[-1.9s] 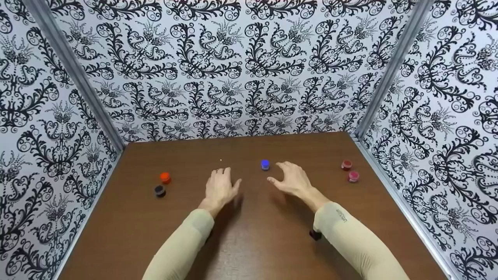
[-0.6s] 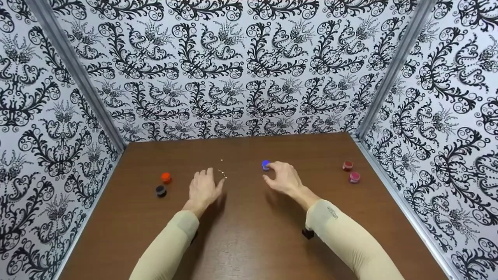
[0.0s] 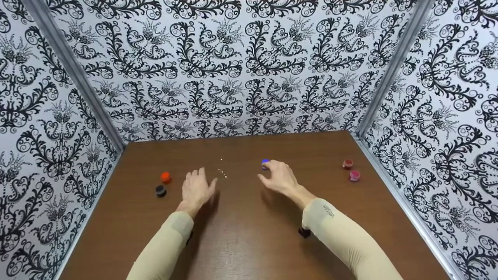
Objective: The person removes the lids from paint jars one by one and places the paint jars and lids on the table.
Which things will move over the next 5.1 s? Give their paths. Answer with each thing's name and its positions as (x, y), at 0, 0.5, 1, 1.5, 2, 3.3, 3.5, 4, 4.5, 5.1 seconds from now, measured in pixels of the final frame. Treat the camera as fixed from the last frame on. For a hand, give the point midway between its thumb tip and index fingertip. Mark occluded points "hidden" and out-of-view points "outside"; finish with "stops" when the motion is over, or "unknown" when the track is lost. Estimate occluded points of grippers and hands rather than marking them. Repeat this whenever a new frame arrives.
black paint jar: (161, 192) (161, 192) (161, 192) (161, 192) hidden hidden (164, 191) (166, 190) (172, 187) (179, 182)
black paint jar lid: (160, 189) (160, 189) (160, 189) (160, 189) hidden (162, 188) (163, 188) (165, 187) (171, 183) (179, 178)
left hand: (211, 177) (203, 176) (195, 177) (187, 179) (176, 182) (164, 193) (165, 194) (168, 192) (173, 187) (184, 182)
right hand: (262, 174) (257, 174) (252, 175) (244, 177) (239, 177) (231, 180) (230, 180) (230, 180) (231, 179) (232, 177)

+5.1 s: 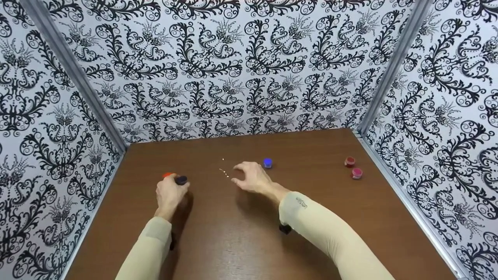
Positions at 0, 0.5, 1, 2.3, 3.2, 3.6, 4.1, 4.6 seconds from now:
black paint jar: (181, 182) (193, 176) (203, 174) (228, 168) (230, 166) stops
black paint jar lid: (181, 179) (193, 172) (205, 170) (230, 164) (233, 163) stops
left hand: (186, 182) (200, 176) (213, 174) (233, 171) (237, 169) stops
right hand: (234, 176) (235, 173) (234, 169) (231, 168) (231, 167) (232, 168) (234, 167) (234, 164)

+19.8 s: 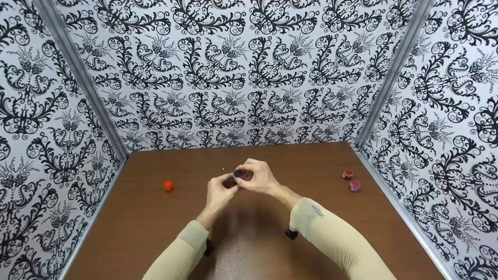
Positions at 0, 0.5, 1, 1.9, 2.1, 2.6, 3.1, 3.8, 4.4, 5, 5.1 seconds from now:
black paint jar: (236, 177) (234, 177) (232, 177) (227, 176) (226, 177) (221, 173) (216, 170) (214, 172) (214, 174) (215, 177) (215, 177)
black paint jar lid: (239, 173) (239, 175) (240, 179) (241, 191) (239, 195) (236, 200) (236, 197) (233, 199) (232, 202) stops
left hand: (243, 182) (240, 180) (238, 180) (233, 178) (231, 178) (226, 175) (221, 172) (219, 173) (219, 176) stops
right hand: (238, 178) (239, 178) (240, 183) (241, 195) (240, 199) (237, 203) (235, 201) (233, 204) (232, 207) (232, 211) (232, 211)

